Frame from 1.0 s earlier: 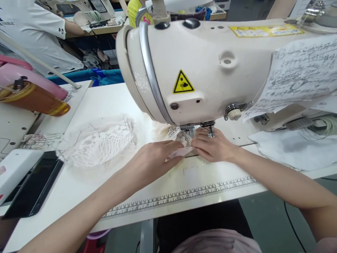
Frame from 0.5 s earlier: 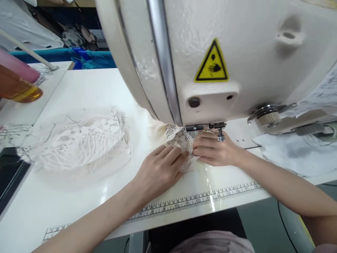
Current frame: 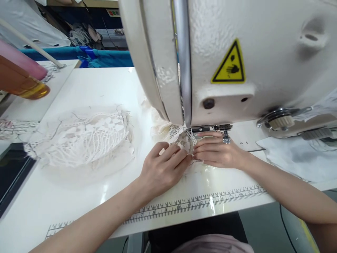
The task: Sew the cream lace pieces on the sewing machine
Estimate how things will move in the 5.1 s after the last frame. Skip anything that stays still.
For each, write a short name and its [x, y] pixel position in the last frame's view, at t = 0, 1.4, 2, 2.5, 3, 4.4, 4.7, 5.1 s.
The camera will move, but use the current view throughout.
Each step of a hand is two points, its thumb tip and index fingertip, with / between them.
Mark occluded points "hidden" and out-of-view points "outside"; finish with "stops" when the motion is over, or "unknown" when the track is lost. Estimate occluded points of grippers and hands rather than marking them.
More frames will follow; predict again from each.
cream lace piece: [175, 138] [174, 135] [173, 135] [172, 134] [171, 133] [166, 128] stops
left hand: [186, 156]/[191, 158] [188, 154]/[196, 148] [168, 155]/[185, 148] [178, 153]/[187, 143] [186, 152]/[192, 139] [181, 148]/[183, 147] [177, 150]/[187, 138] [181, 150]/[188, 139]
right hand: [198, 160]/[196, 160] [200, 148]/[197, 149] [193, 153]/[188, 158] [199, 146]/[192, 150] [200, 144]/[193, 145] [193, 146]/[186, 150] [195, 147]/[186, 151] [198, 146]/[190, 150]

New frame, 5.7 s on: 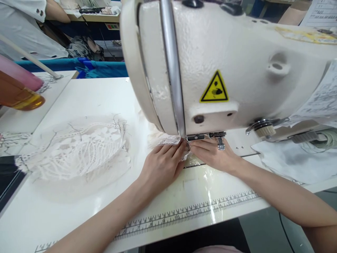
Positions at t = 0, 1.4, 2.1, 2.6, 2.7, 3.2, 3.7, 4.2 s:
cream lace piece: [164, 138] [163, 134] [162, 132] [160, 127] [160, 127] [157, 128] [157, 127] [154, 126]
right hand: [201, 147]/[193, 149] [196, 150]/[186, 155] [200, 145]/[192, 145] [197, 142]/[190, 144] [199, 141]/[191, 143] [192, 154]/[189, 145] [189, 154]/[188, 141] [195, 143]/[195, 139]

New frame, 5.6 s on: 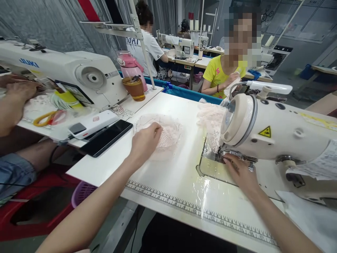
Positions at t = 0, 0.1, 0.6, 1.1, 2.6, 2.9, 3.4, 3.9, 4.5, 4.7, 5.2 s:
cream lace piece: [160, 134] [161, 134] [159, 126] [214, 179] [208, 162] [210, 159] [213, 158] [213, 155] stops
left hand: [160, 129]/[161, 132] [165, 129]/[163, 128] [157, 116]/[164, 120] [216, 181]/[218, 174] [215, 163]/[222, 155] [209, 185]/[216, 168] [211, 168]/[209, 163] [213, 160]/[216, 163] [208, 163]/[221, 160] [207, 162]/[220, 159] [213, 165]/[221, 158]
right hand: [229, 164]/[224, 158] [229, 164]/[223, 158] [227, 160]/[225, 157] [230, 168]/[218, 164] [228, 166]/[218, 160] [228, 166]/[218, 161] [223, 168]/[217, 168] [224, 167]/[217, 169] [225, 166]/[216, 170] [224, 166]/[216, 169] [225, 165]/[218, 166]

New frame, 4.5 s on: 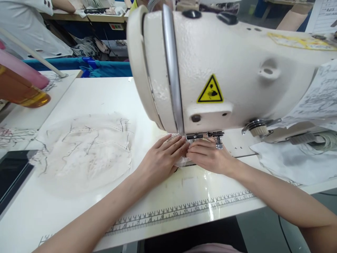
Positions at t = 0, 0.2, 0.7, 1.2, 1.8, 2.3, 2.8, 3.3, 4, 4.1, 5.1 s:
cream lace piece: [178, 146] [178, 145] [177, 143] [177, 142] [174, 140] [173, 138] [172, 137] [173, 137] [175, 137] [175, 137] [172, 139]
left hand: [175, 156]/[189, 145] [174, 156]/[189, 144] [182, 156]/[190, 143] [184, 156]/[190, 144] [178, 157]/[189, 146] [175, 155]/[185, 143] [179, 157]/[184, 143] [181, 158]/[185, 143] [185, 156]/[187, 141] [184, 154]/[187, 140] [178, 155]/[181, 152]
right hand: [196, 151]/[188, 159] [194, 152]/[187, 158] [195, 150]/[189, 154] [197, 148]/[191, 150] [194, 149]/[188, 151] [190, 152]/[182, 154] [191, 151]/[184, 152] [194, 150]/[187, 151] [199, 143]/[193, 145] [199, 142]/[194, 145] [192, 154]/[186, 154]

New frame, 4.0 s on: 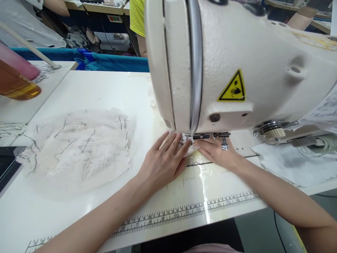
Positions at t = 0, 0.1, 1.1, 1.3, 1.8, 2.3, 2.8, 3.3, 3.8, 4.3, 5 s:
cream lace piece: [177, 136] [177, 136] [174, 138] [173, 139] [172, 139] [173, 139] [172, 139] [172, 139] [174, 138] [173, 138] [167, 135]
left hand: [187, 156]/[190, 141] [187, 154]/[189, 140] [180, 155]/[183, 152] [181, 159]/[179, 162] [182, 163]/[190, 151] [182, 163]/[191, 146] [179, 161]/[189, 145] [185, 160]/[189, 143] [184, 159]/[188, 141] [187, 158]/[193, 142] [183, 154]/[186, 148]
right hand: [202, 143]/[195, 145] [201, 142]/[196, 145] [195, 155]/[188, 154] [196, 160]/[189, 160] [194, 164]/[190, 166] [190, 165]/[185, 169] [189, 165]/[186, 169] [196, 157]/[190, 163] [201, 150]/[196, 156] [202, 147]/[196, 148] [194, 152]/[187, 156]

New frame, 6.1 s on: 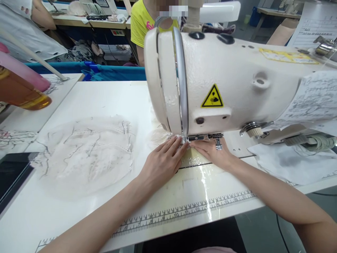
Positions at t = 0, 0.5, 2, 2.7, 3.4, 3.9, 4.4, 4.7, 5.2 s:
cream lace piece: [163, 133] [161, 129] [159, 122] [160, 119] [157, 134] hidden hidden hidden hidden
left hand: [181, 156]/[188, 144] [182, 154]/[188, 142] [181, 154]/[184, 140] [182, 159]/[186, 145] [104, 166]/[111, 161] [126, 172]/[128, 160] [149, 184]/[142, 198] [151, 184]/[141, 202] [150, 183]/[139, 201]
right hand: [196, 143]/[190, 144] [195, 144]/[187, 139] [191, 151]/[189, 141] [199, 150]/[192, 149] [199, 148]/[196, 149] [197, 146]/[194, 147] [196, 147]/[193, 149] [197, 146]/[195, 151] [197, 145]/[194, 148]

